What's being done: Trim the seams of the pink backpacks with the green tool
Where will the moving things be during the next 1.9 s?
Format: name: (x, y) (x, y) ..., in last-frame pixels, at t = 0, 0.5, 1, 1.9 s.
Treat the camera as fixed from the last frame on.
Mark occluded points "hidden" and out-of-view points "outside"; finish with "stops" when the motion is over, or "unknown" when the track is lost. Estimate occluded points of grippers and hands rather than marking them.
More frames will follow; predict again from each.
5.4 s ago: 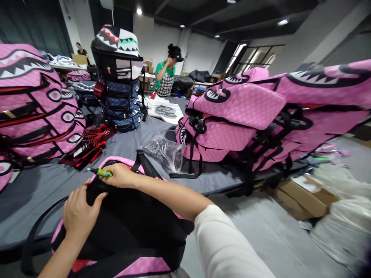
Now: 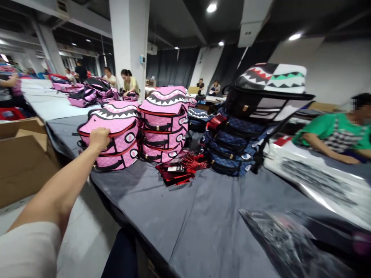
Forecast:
pink shark backpack: (111, 128) (135, 170) (178, 245) (182, 251)

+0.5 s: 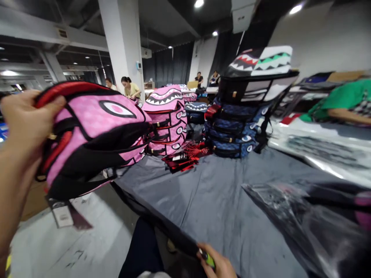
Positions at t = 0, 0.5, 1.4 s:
green thread snips: hidden (250, 256) (242, 240)
pink shark backpack: (145, 158) (185, 207) (189, 210)

